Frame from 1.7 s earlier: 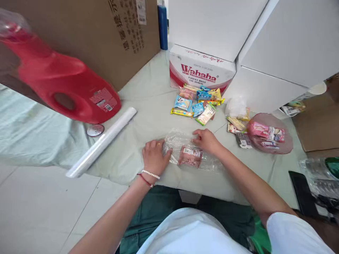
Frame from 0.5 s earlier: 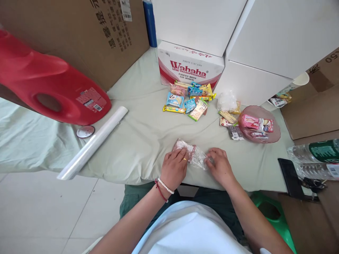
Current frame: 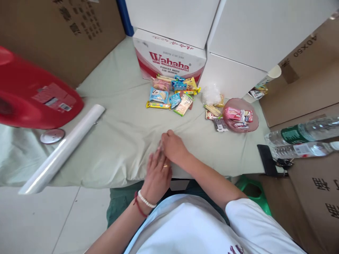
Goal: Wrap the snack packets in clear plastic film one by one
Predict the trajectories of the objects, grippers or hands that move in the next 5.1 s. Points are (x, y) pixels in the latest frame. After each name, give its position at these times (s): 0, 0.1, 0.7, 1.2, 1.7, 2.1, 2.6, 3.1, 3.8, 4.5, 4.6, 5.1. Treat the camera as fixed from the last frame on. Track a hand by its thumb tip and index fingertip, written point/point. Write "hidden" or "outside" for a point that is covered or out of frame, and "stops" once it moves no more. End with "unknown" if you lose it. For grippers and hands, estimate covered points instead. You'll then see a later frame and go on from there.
brown snack packet: (163, 150) (160, 149) (219, 119) (238, 108) (242, 107) stops
clear plastic film sheet: (163, 150) (160, 149) (219, 119) (238, 108) (242, 107) stops
clear plastic film sheet: hidden hidden hidden hidden hidden (212, 96) (211, 101) (188, 157) (191, 151) (186, 158) (184, 156) (176, 153)
left hand: (168, 167)/(173, 156) (162, 169)/(168, 158) (150, 159)/(152, 155) (149, 159)/(152, 155) (150, 159)/(152, 155) (149, 160)/(152, 155) (149, 159)/(150, 157) (183, 153)/(177, 150) (177, 151)/(171, 153) (173, 154)/(165, 147) (179, 158)/(166, 144) (152, 135)/(151, 142)
right hand: (163, 140)/(162, 140) (159, 143)/(161, 141) (227, 120)/(225, 114) (241, 109)/(245, 107) (214, 100)/(217, 97) (217, 101)/(216, 102) (221, 108)/(226, 108) (199, 159)/(204, 159) (202, 158)/(202, 152) (199, 154)/(199, 156) (198, 153)/(198, 156) (203, 149)/(204, 152)

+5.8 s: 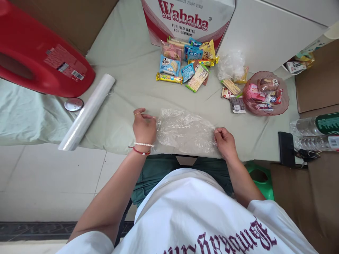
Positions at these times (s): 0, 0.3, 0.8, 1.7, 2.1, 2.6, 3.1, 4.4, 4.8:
clear plastic film sheet: (186, 131) (188, 132) (195, 129) (196, 132) (191, 129) (184, 124) (185, 123) (186, 126) (185, 126)
brown snack packet: hidden hidden hidden hidden hidden hidden (209, 80) (206, 72) (220, 71)
right hand: (214, 130)/(213, 134) (213, 131)/(215, 123) (205, 102)/(206, 104) (179, 104)/(180, 106) (192, 100)/(189, 98) (195, 130)/(193, 119) (195, 130)/(194, 118) (200, 77)/(205, 66) (218, 83)/(222, 79)

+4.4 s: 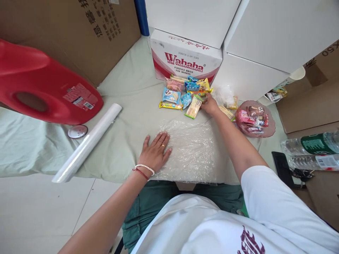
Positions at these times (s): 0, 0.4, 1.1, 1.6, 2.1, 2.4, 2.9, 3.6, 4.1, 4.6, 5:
clear plastic film sheet: (188, 150) (186, 150) (187, 149) (191, 153) (185, 155) (184, 153) (184, 139) (183, 138) (184, 143) (186, 144) (197, 146)
brown snack packet: (203, 101) (216, 103) (187, 150) (187, 142) (184, 145) (184, 145) (184, 145) (184, 144) (183, 144) (182, 144) (190, 144)
left hand: (170, 149)/(171, 135) (171, 148)/(171, 134) (171, 149)/(170, 134) (171, 150)/(170, 134) (161, 158)/(167, 144) (161, 180)/(166, 168) (157, 134)/(153, 133) (179, 153)/(185, 145) (176, 155)/(182, 150) (158, 139)/(156, 142) (185, 145)/(189, 144)
right hand: (198, 104)/(202, 95) (214, 111)/(218, 108) (193, 155)/(186, 144) (192, 147)/(185, 136) (202, 184)/(199, 169) (207, 173)/(201, 173) (207, 131)/(205, 127) (183, 126)/(185, 121) (182, 149)/(177, 146) (180, 156)/(173, 158) (187, 160)/(179, 161)

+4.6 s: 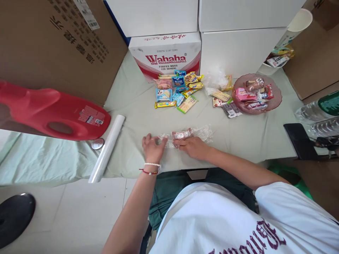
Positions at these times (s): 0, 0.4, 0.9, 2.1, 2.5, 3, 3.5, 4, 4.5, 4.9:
clear plastic film sheet: (185, 135) (195, 135) (195, 139) hidden (249, 88) hidden hidden hidden hidden hidden
brown snack packet: (182, 136) (188, 134) (187, 137) hidden (249, 88) hidden hidden hidden hidden hidden
clear plastic film sheet: hidden hidden hidden hidden hidden (217, 78) (214, 83) (202, 129) (193, 151) (195, 150)
left hand: (159, 137)/(159, 140) (182, 136)/(185, 135) (190, 146)/(191, 134) (170, 149)/(170, 145) (169, 149)/(170, 145) (168, 150)/(169, 145) (167, 149)/(169, 146) (174, 152)/(175, 149) (179, 139)/(176, 140) (165, 137)/(171, 136)
right hand: (181, 148)/(176, 151) (188, 150)/(182, 152) (208, 140)/(210, 136) unknown

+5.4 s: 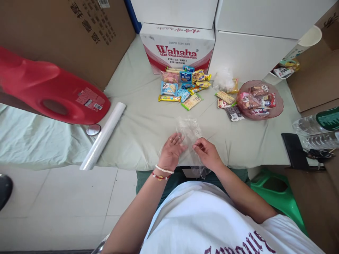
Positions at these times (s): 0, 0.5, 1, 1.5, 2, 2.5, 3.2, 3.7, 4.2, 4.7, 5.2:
clear plastic film sheet: (191, 141) (188, 139) (189, 142) (188, 139) (187, 140) (187, 140) (185, 140) (188, 139) (184, 141) stops
long yellow snack bar: (169, 98) (169, 98) (169, 98) (169, 98) (169, 98) (169, 98) (165, 100) (180, 134) (180, 137) (179, 138) (183, 139)
long yellow snack bar: (196, 90) (196, 90) (196, 90) (196, 90) (192, 90) (202, 94) (165, 95) (181, 128) (179, 131) (178, 132) (182, 132)
left hand: (182, 140)/(179, 134) (160, 129)/(155, 128) (172, 138)/(169, 126) (173, 138)/(169, 125) (173, 139)/(169, 126) (173, 139)/(169, 126) (173, 138)/(168, 127) (172, 138)/(169, 127) (170, 138)/(169, 127) (170, 139)/(171, 127) (168, 139)/(167, 126)
right hand: (191, 146)/(194, 149) (209, 132)/(212, 134) (219, 133)/(221, 136) (203, 95)/(199, 93) (196, 91)/(188, 85) (204, 100)/(207, 93) (171, 99)/(172, 96) (186, 135)/(188, 130) (181, 136)/(186, 130) (177, 138)/(178, 128) (191, 153)/(187, 140)

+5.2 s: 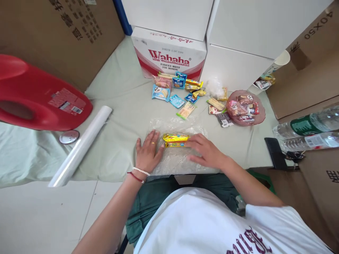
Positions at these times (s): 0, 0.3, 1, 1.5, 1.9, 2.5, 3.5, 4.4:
clear plastic film sheet: (179, 147) (178, 145) (176, 133) (173, 134) (176, 137) (177, 138) (182, 137) (172, 134)
long yellow snack bar: (177, 145) (179, 145) (179, 145) (181, 144) (176, 144) (174, 142) (179, 139) (172, 136)
long yellow snack bar: (176, 138) (178, 138) (178, 138) (179, 139) (174, 138) (175, 137) (178, 134) (171, 131)
left hand: (162, 145)/(160, 132) (145, 164)/(156, 148) (146, 125)/(145, 125) (171, 145)/(177, 138) (170, 142)/(175, 140) unknown
right hand: (187, 160)/(182, 146) (199, 175)/(191, 167) (200, 125)/(198, 122) (176, 123)/(174, 117) (178, 140)/(171, 139) (175, 147)/(168, 146) (198, 138)/(194, 136) (176, 133)/(176, 135)

